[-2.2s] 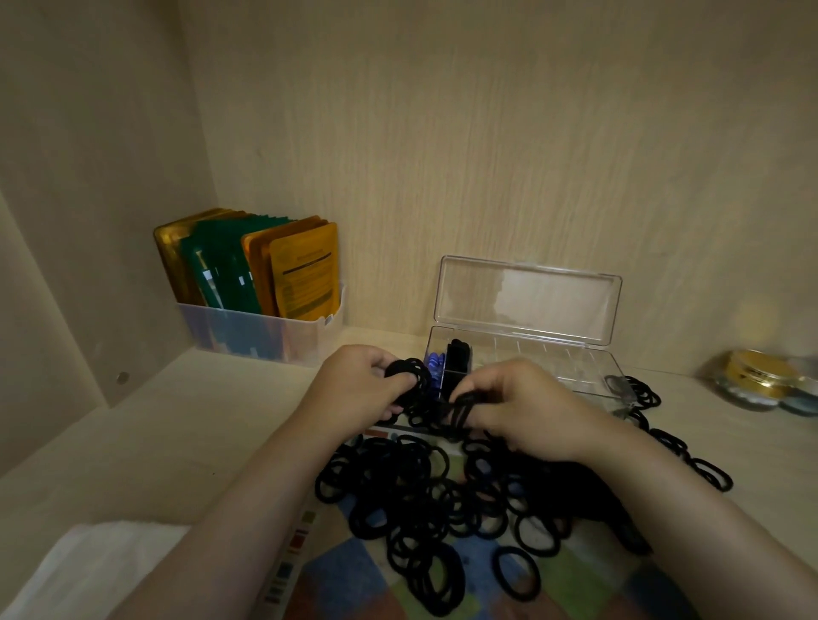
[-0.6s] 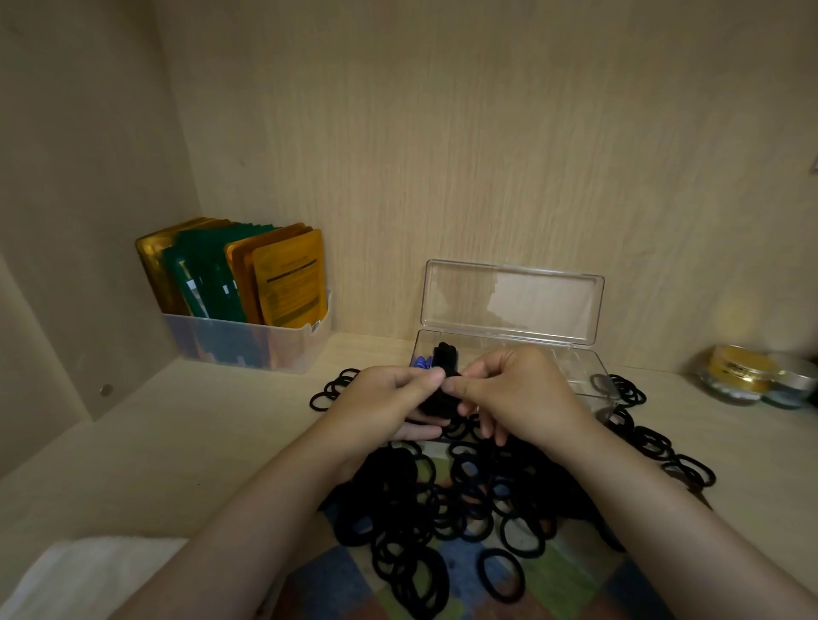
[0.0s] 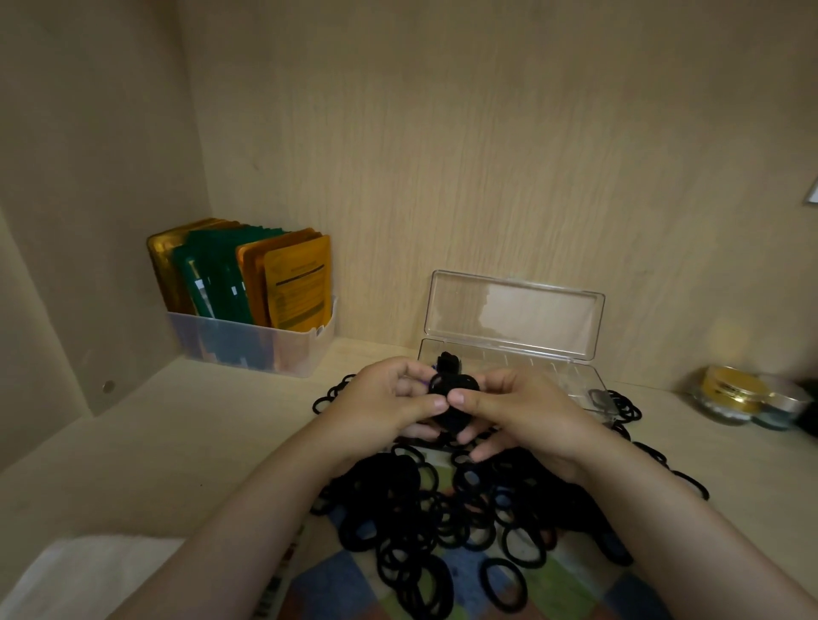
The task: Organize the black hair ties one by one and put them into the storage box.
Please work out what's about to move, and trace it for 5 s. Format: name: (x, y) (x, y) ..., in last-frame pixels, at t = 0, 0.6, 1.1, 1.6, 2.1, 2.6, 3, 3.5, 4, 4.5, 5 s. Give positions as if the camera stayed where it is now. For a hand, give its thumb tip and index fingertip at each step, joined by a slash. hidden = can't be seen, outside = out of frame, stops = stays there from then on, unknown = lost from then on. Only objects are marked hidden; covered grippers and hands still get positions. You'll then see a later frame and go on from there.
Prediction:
bunch of black hair ties: (454, 399) (476, 360) (469, 385) (470, 395) stops
bunch of black hair ties: hidden hidden hidden hidden hidden hidden hidden (415, 436) (421, 411) (455, 416) (465, 421)
left hand: (442, 402)/(443, 384) (416, 370)/(427, 343) (443, 403)/(454, 361) (444, 400)/(451, 352) (441, 398)/(450, 358) (433, 445)/(448, 449) (391, 466)/(419, 460) (421, 434)/(430, 430) (429, 399)/(434, 384) (453, 409)/(453, 393) (462, 413)/(469, 391)
right hand: (448, 397)/(442, 402) (472, 349)/(482, 364) (465, 382)/(479, 380) (480, 361)/(460, 362) (485, 380)/(473, 386) (510, 437)/(475, 423) (489, 455)/(473, 443) (474, 464)/(437, 451) (465, 466)/(450, 455) (462, 408)/(457, 392) (461, 413)/(465, 389)

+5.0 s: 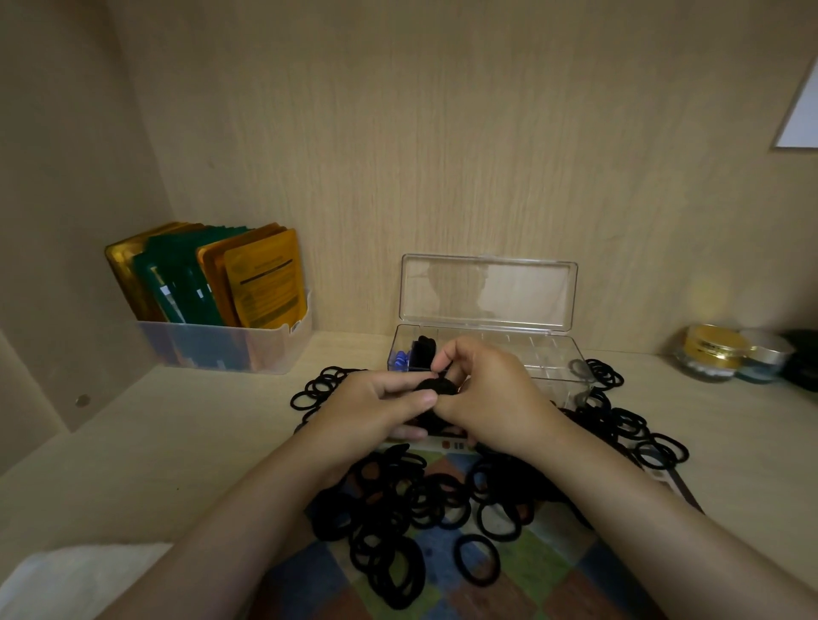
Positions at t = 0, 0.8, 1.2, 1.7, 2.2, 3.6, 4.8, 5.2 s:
bunch of black hair ties: (436, 403) (438, 393) (470, 323) (443, 344) (444, 349) hidden (447, 356) (447, 356)
bunch of black hair ties: hidden hidden hidden hidden hidden hidden (357, 419) (332, 446)
left hand: (432, 395)/(440, 372) (422, 375)/(444, 363) (407, 363)/(415, 332) (419, 384)/(420, 336) (415, 383)/(420, 338) (391, 379)/(399, 377) (365, 409)/(376, 419) (336, 457)/(347, 443)
right hand: (431, 395)/(433, 371) (430, 389)/(434, 398) (465, 318)/(471, 323) (444, 341)/(456, 337) (451, 343)/(444, 335) (442, 391)/(411, 394) (419, 440)/(392, 440) (415, 477)/(413, 463)

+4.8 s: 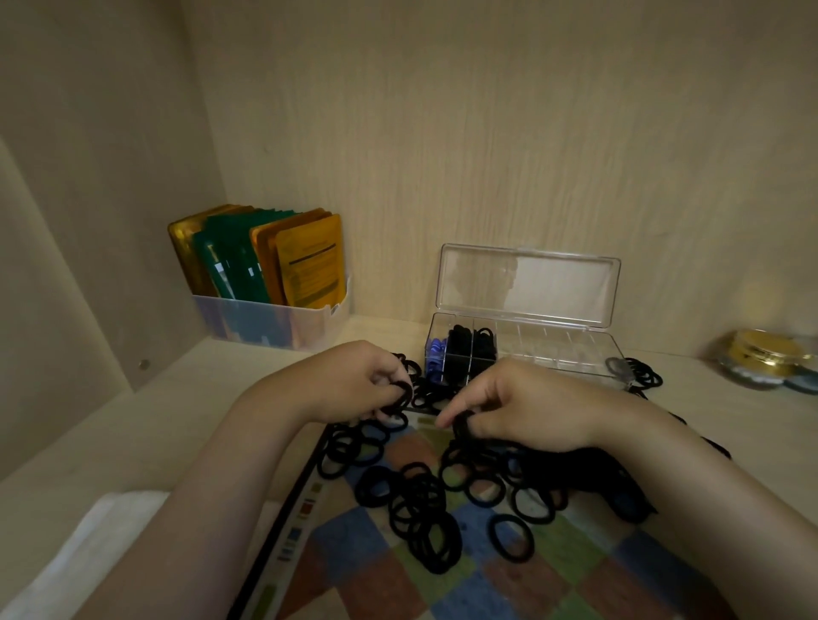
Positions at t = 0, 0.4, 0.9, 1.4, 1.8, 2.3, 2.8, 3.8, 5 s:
bunch of black hair ties: (396, 398) (371, 422) (387, 393) (400, 389) (473, 367) (483, 356) (395, 335) (412, 349) (445, 362)
left hand: (405, 389)/(415, 399) (374, 432)/(385, 420) (398, 407)/(410, 393) (412, 399)/(415, 397) (467, 354)/(475, 362) (476, 356)/(488, 348) (391, 327)/(404, 320) (412, 342)/(425, 333) (454, 362)/(450, 344)
right hand: (457, 421)/(431, 419) (451, 456)/(449, 443) (474, 422)/(457, 419) (470, 418)/(455, 412) (464, 359)/(469, 357) (473, 346)/(478, 340) (456, 364)/(443, 358) (435, 363)/(425, 358) (470, 340)/(457, 344)

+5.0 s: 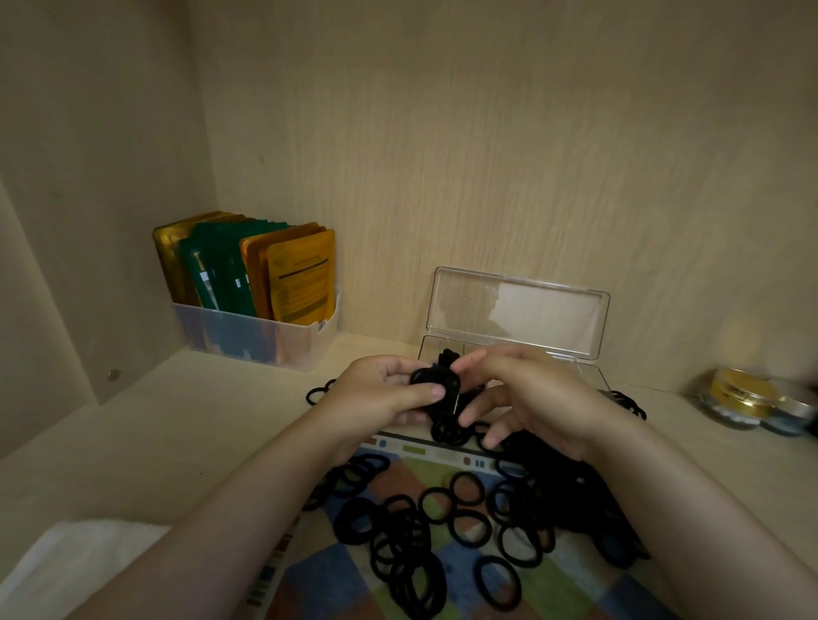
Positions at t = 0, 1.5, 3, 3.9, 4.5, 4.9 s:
bunch of black hair ties: (436, 390) (501, 373) hidden (513, 391) stops
bunch of black hair ties: hidden hidden (544, 447) (506, 425) (522, 440) (498, 426)
left hand: (445, 390)/(441, 371) (456, 350)/(463, 326) (541, 428)/(538, 430) (508, 422)/(518, 408) (533, 424)/(547, 411) (505, 416)/(522, 403)
right hand: (463, 370)/(449, 372) (499, 377)/(516, 381) (569, 437)/(544, 433) (553, 418)/(539, 418) (527, 432)/(527, 402) (545, 433)/(536, 421)

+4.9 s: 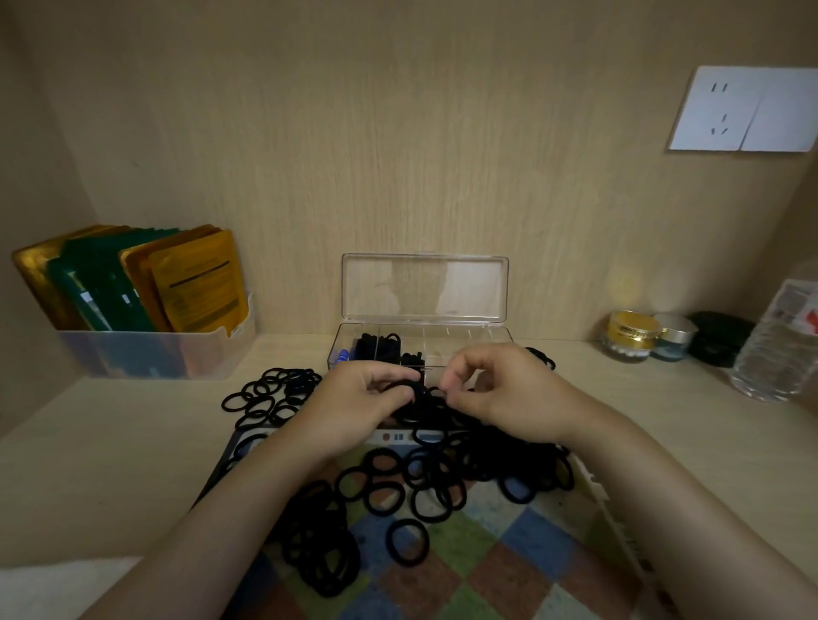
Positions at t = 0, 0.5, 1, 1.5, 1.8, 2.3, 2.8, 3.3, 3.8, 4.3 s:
bunch of black hair ties: (406, 398) (398, 394) (424, 391) (420, 392) (411, 395) (369, 379) (400, 390) (419, 395) (414, 399) (423, 391)
left hand: (411, 387)/(427, 372) (408, 385)/(414, 369) (414, 379)/(430, 367) (410, 382)/(428, 363) (426, 388)/(432, 363) (382, 364)/(388, 351) (397, 373)/(403, 357) (419, 378)/(438, 373) (417, 387)/(423, 371) (411, 391)/(432, 369)
right hand: (445, 396)/(436, 386) (453, 434)/(457, 434) (426, 383)/(428, 399) (426, 374)/(436, 394) (418, 386)/(425, 399) (425, 444)/(394, 416) (415, 390)/(406, 400) (422, 389)/(427, 396) (418, 367)/(410, 378) (421, 390)/(418, 391)

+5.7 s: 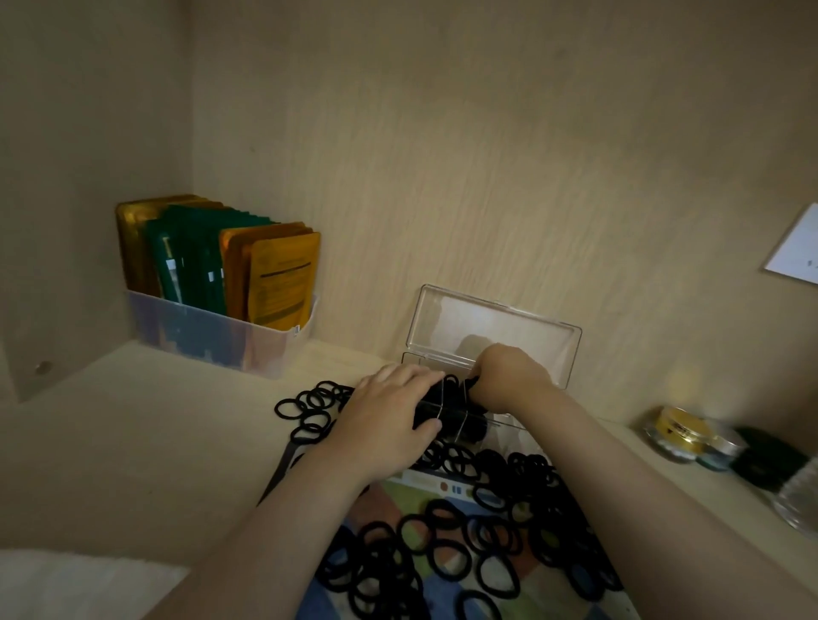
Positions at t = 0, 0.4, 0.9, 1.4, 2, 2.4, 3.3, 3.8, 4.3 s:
bunch of black hair ties: hidden hidden hidden (510, 479) (464, 424) (452, 435) (456, 427) (442, 416) (450, 431)
left hand: (443, 411)/(447, 360) (444, 413)/(448, 361) (446, 401)/(460, 369) (490, 480)/(501, 453) (468, 417)/(476, 431) (452, 422)/(464, 441) (462, 421)/(469, 423) (449, 409)/(439, 426) (455, 423)/(456, 431)
right hand: (479, 391)/(478, 389) (478, 396)/(480, 418) (511, 397)/(487, 399) (512, 501)/(491, 461) (526, 444)/(514, 438) (504, 474)/(488, 466) (498, 438)/(495, 446) (473, 481)/(461, 464) (496, 443)/(481, 446)

